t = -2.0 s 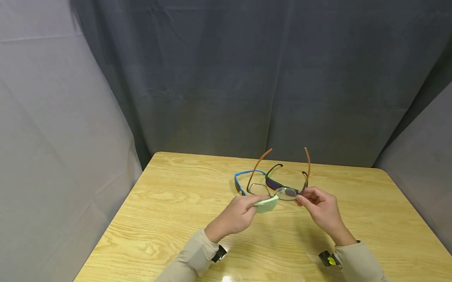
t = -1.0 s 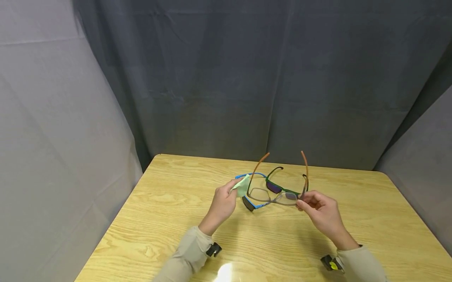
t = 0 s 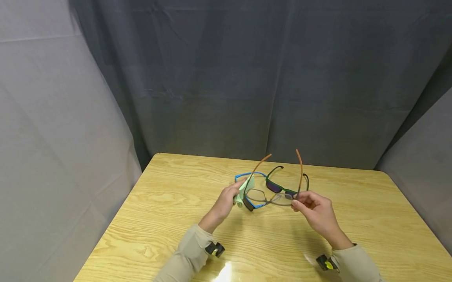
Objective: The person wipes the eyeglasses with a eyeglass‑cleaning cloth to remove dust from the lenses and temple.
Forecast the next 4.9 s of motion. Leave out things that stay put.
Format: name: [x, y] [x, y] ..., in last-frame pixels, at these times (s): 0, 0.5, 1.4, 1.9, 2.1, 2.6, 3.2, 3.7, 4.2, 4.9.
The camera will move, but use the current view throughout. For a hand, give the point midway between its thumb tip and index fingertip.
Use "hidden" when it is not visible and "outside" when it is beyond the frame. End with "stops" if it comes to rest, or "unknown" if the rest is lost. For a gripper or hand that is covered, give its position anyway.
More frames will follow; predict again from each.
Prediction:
clear-lens eyeglasses with brown temples: [270, 199] [270, 199] [266, 200] [266, 201] [266, 200] [263, 203] [262, 204] [262, 206] [260, 208] [260, 210]
light green cleaning cloth: [245, 189] [246, 188] [243, 189] [243, 189] [243, 189] [241, 187] [241, 185] [241, 183] [241, 179] [237, 174]
left hand: [249, 183] [252, 185] [250, 185] [248, 190] [249, 189] [248, 188] [248, 184] [248, 183] [248, 179] [244, 174]
right hand: [298, 199] [297, 200] [295, 203] [294, 202] [293, 201] [290, 203] [289, 205] [288, 206] [287, 208] [286, 210]

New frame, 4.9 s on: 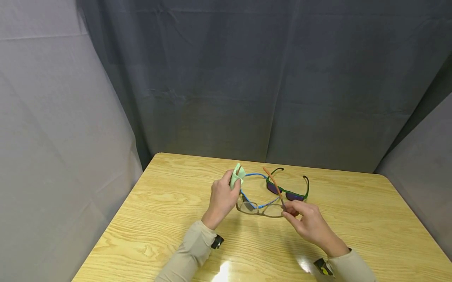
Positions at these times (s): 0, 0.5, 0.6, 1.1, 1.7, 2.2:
light green cleaning cloth: [238, 175] [237, 172] [237, 172] [238, 170] [238, 167] [237, 162]
left hand: [245, 174] [243, 172] [243, 172] [245, 170] [245, 168] [244, 163]

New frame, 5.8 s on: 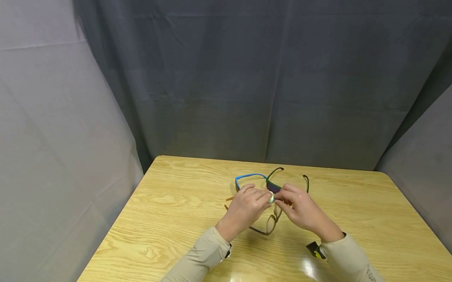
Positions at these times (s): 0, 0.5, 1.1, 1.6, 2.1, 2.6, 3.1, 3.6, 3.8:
clear-lens eyeglasses with brown temples: [275, 218] [275, 219] [274, 222] [275, 224] [275, 225] [278, 227] stops
light green cleaning cloth: [271, 197] [271, 198] [270, 198] [269, 198] [268, 199] [266, 199] [263, 197] [260, 195] [259, 193]
left hand: [276, 199] [274, 196] [273, 195] [273, 196] [272, 196] [269, 194] [265, 194] [262, 191] [262, 190]
right hand: [278, 200] [279, 200] [279, 202] [280, 204] [280, 205] [284, 206] stops

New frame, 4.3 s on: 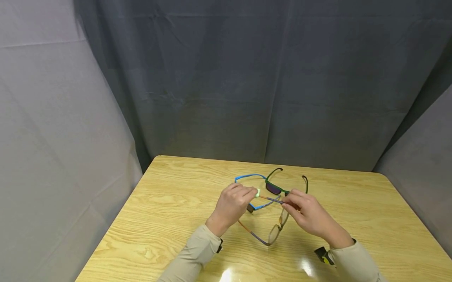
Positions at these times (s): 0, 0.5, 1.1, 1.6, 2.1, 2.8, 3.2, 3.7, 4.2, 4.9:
clear-lens eyeglasses with brown temples: [280, 226] [281, 225] [280, 226] [283, 226] [284, 227] [287, 226] [294, 227] [317, 218] [336, 210] [351, 205]
light green cleaning cloth: [258, 193] [254, 191] [252, 191] [250, 190] [248, 189] [243, 188] [236, 185] [224, 195] stops
left hand: [261, 190] [259, 190] [257, 190] [255, 190] [253, 190] [248, 187] [242, 184] [232, 187] stops
right hand: [287, 205] [288, 204] [288, 204] [291, 204] [293, 204] [297, 205] [304, 204] [331, 196] [357, 193] [372, 196]

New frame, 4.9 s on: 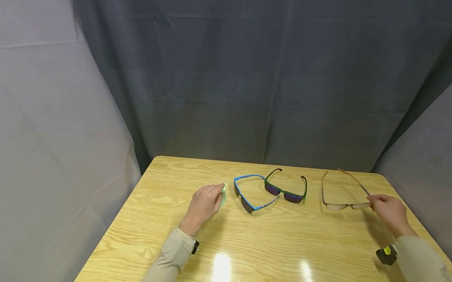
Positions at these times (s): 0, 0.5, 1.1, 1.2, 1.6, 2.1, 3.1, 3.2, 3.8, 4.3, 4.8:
light green cleaning cloth: [223, 196] [225, 201] [225, 203] [226, 202] [227, 203] stops
left hand: [229, 188] [234, 189] [233, 191] [232, 193] [233, 194] [232, 194] [233, 195] stops
right hand: [371, 196] [374, 197] [375, 199] [374, 199] [373, 200] [374, 200] [324, 191] [319, 194] [307, 197] stops

